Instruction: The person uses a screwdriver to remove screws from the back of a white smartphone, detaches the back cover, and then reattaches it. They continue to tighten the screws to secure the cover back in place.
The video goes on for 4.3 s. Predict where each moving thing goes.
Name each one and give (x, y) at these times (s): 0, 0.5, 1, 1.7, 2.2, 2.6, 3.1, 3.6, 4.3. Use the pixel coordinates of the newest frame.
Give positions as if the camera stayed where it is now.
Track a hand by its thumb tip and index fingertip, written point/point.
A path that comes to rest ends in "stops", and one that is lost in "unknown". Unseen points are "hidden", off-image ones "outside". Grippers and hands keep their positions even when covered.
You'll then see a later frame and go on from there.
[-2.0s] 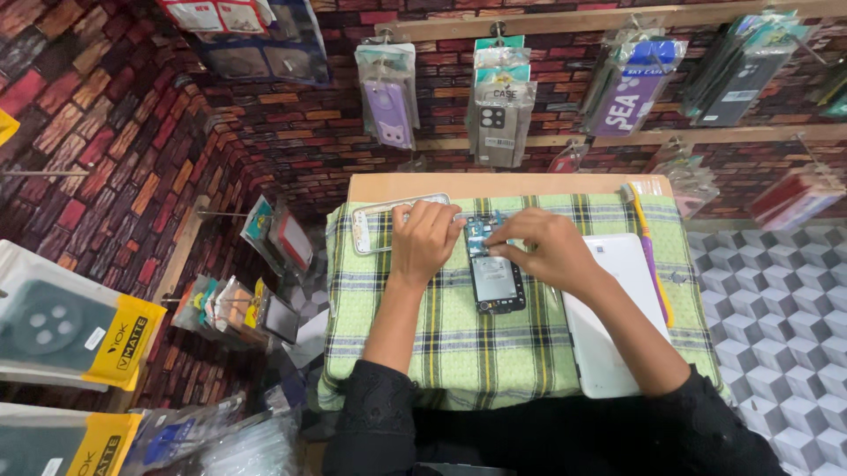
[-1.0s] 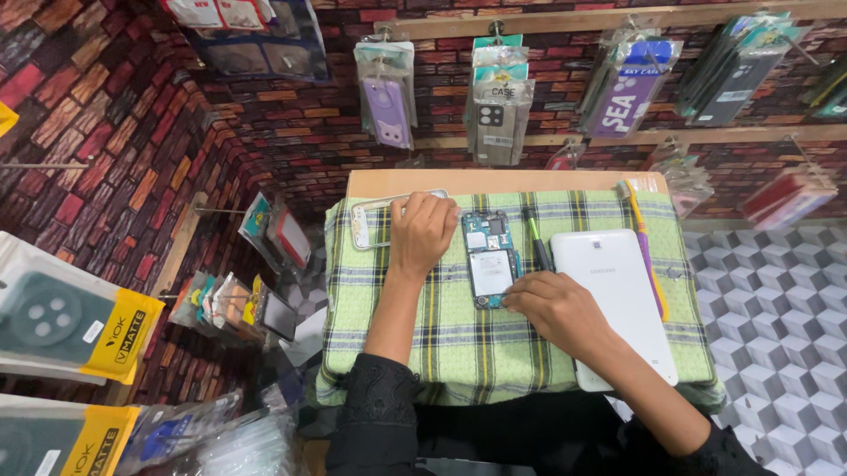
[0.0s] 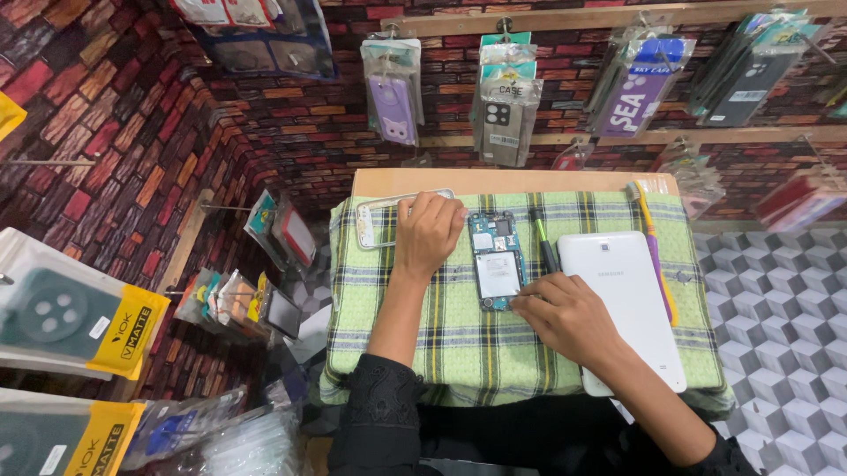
white phone back cover frame: (401, 219) (401, 219) (401, 219) (404, 221) (404, 234) (483, 267) (513, 238) (494, 242) (491, 259)
left hand: (464, 207)/(457, 212) (465, 205)/(458, 210) (464, 204)/(457, 210) (440, 213)/(429, 192) (452, 210)/(436, 202) (476, 236)/(479, 228) (452, 193)/(486, 181) (483, 227)/(457, 185) (482, 248)/(471, 206)
right hand: (523, 311)/(519, 305) (522, 313)/(517, 306) (522, 306)/(518, 281) (537, 283)/(552, 242) (540, 281)/(551, 245) (534, 286)/(545, 250) (533, 286)/(534, 260) (502, 304)/(525, 237) (509, 314)/(517, 253)

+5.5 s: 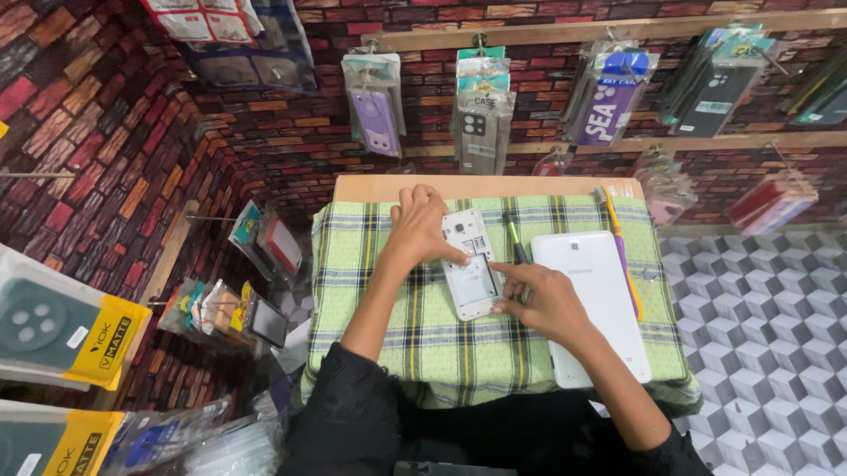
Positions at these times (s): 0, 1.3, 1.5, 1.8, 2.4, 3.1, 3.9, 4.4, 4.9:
smartphone body with blue circuit board: (471, 266) (519, 290) (515, 279) (508, 268) (489, 242) (508, 233) (509, 238) (490, 269) (492, 280)
white phone back cover frame: (471, 264) (521, 285) (515, 276) (508, 266) (489, 240) (508, 230) (509, 235) (490, 268) (493, 278)
left hand: (462, 269)/(443, 218) (529, 271)/(516, 258) (508, 270)/(502, 261) (495, 259)/(487, 262) (472, 237)/(476, 231) (490, 269)/(492, 274) (492, 287)/(490, 275) (481, 233)/(469, 212) (436, 266)/(440, 257)
right hand: (494, 310)/(489, 265) (548, 267)/(545, 262) (547, 254)/(541, 246) (532, 261)/(524, 252) (517, 272)/(509, 258) (530, 264)/(526, 251) (527, 265)/(520, 254) (557, 246)/(558, 229) (530, 259)/(535, 237)

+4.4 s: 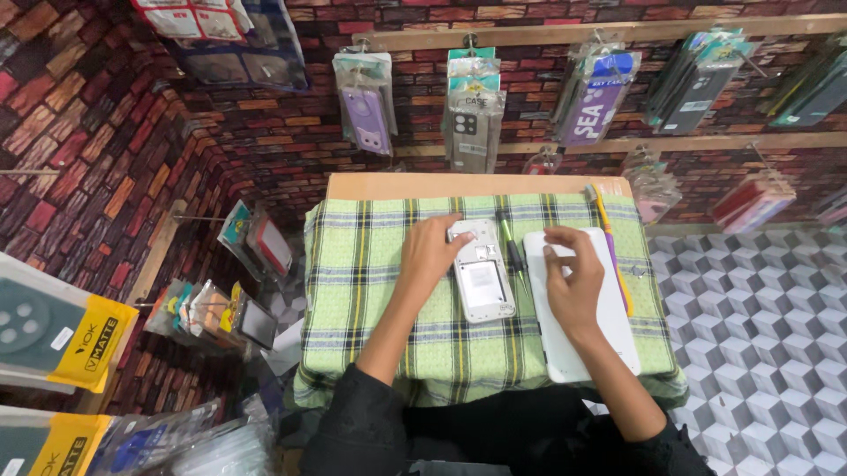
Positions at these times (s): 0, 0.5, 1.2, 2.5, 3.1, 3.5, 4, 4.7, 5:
green and black screwdriver: (512, 247) (512, 247) (520, 226) (489, 239) (483, 248) (481, 253) (483, 252) (473, 253) (471, 253)
left hand: (472, 235)/(460, 214) (428, 268)/(432, 259) (432, 270)/(429, 266) (453, 284)/(456, 262) (452, 285)/(454, 262) (454, 288)/(455, 258) (419, 244)/(417, 236) (417, 244)/(418, 238) (430, 258)/(426, 259)
right hand: (548, 248)/(549, 231) (521, 261)/(526, 239) (537, 229)/(542, 188) (506, 257)/(545, 234) (501, 265)/(537, 244) (499, 270)/(532, 256) (506, 267)/(533, 249) (501, 268)/(519, 241) (485, 273)/(509, 248)

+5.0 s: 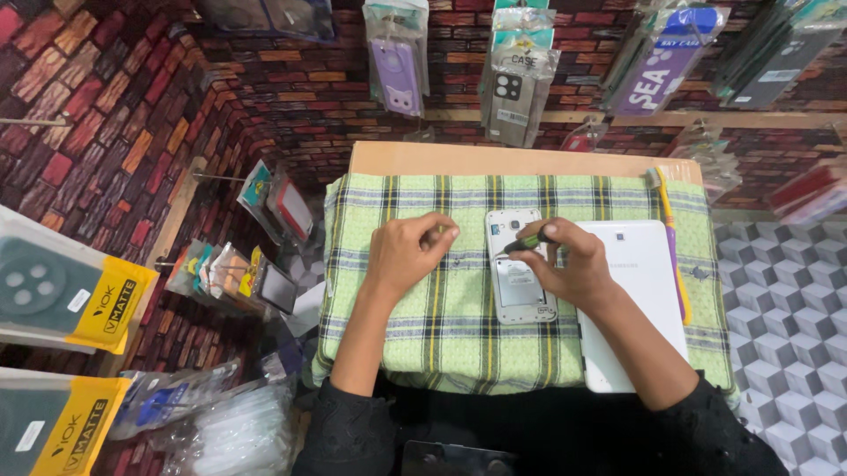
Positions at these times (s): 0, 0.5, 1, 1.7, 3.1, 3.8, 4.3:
left hand: (455, 231)/(452, 232) (454, 260)/(444, 259) (443, 294)/(441, 278) (505, 220)/(501, 214) (503, 221)/(497, 214) (506, 209)/(508, 203) (503, 208)/(513, 192)
right hand: (515, 251)/(546, 226) (523, 246)/(545, 220) (503, 251)/(539, 217) (510, 238)/(556, 199) (519, 244)/(552, 205) (513, 245)/(553, 207) (505, 250)/(537, 214)

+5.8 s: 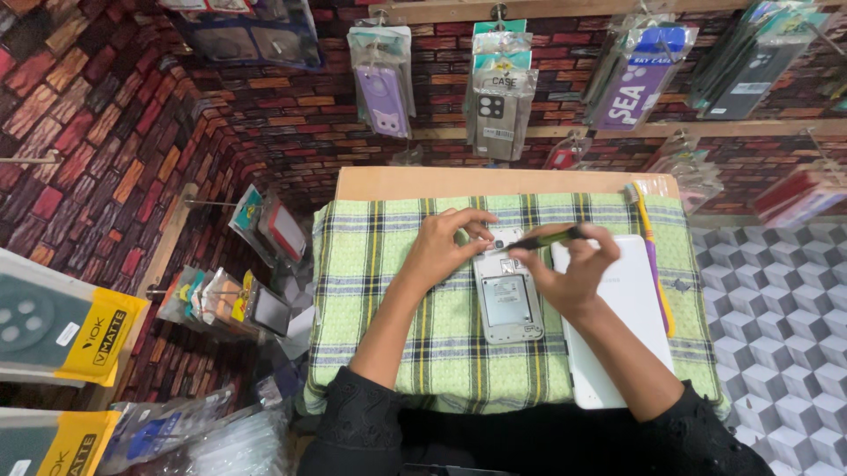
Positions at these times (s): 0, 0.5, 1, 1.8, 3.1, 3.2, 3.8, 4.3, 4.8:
green and black screwdriver: (543, 239) (546, 236) (541, 240) (541, 234) (537, 226) (545, 226) (537, 222) (538, 223) (540, 215)
left hand: (492, 246)/(496, 220) (500, 254)/(505, 225) (500, 253)/(504, 224) (470, 219)/(467, 196) (440, 290)/(449, 276) (439, 293)/(449, 280) (443, 288)/(446, 281) (439, 252)/(437, 246) (465, 253)/(468, 241)
right hand: (513, 253)/(572, 230) (521, 243)/(582, 223) (517, 250)/(571, 232) (522, 241)/(563, 219) (533, 236)/(566, 202) (531, 233)/(571, 199) (534, 236)/(564, 197) (526, 235)/(563, 198) (524, 233)/(561, 192)

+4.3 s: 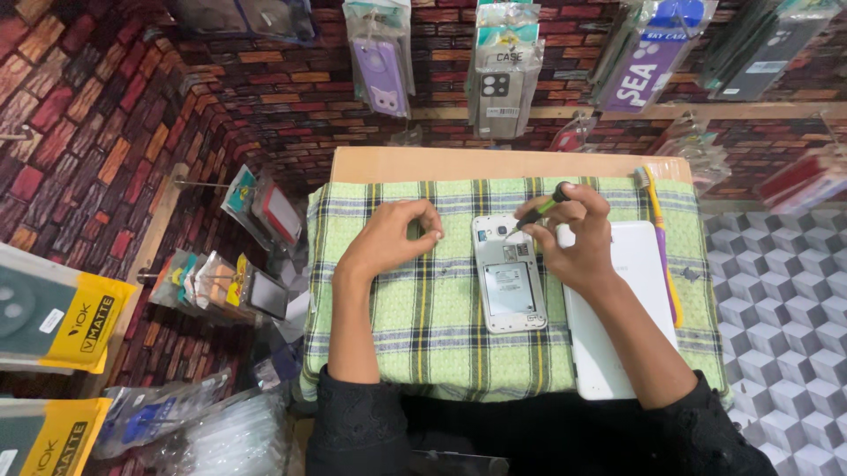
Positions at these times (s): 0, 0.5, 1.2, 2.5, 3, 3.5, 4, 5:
green and black screwdriver: (539, 210) (541, 202) (530, 219) (535, 212) (543, 224) (542, 227) (546, 227) (548, 210)
left hand: (436, 239)/(434, 232) (463, 239)/(466, 227) (472, 232)/(474, 222) (484, 235)/(483, 228) (491, 241)/(490, 231) (495, 242)/(492, 233) (495, 241)/(492, 232) (475, 211)/(473, 207)
right hand: (526, 222)/(566, 184) (524, 220)/(564, 177) (510, 231)/(552, 199) (524, 227)/(560, 195) (525, 231)/(575, 215) (522, 235)/(572, 218) (524, 235)/(575, 220) (533, 219)/(578, 200)

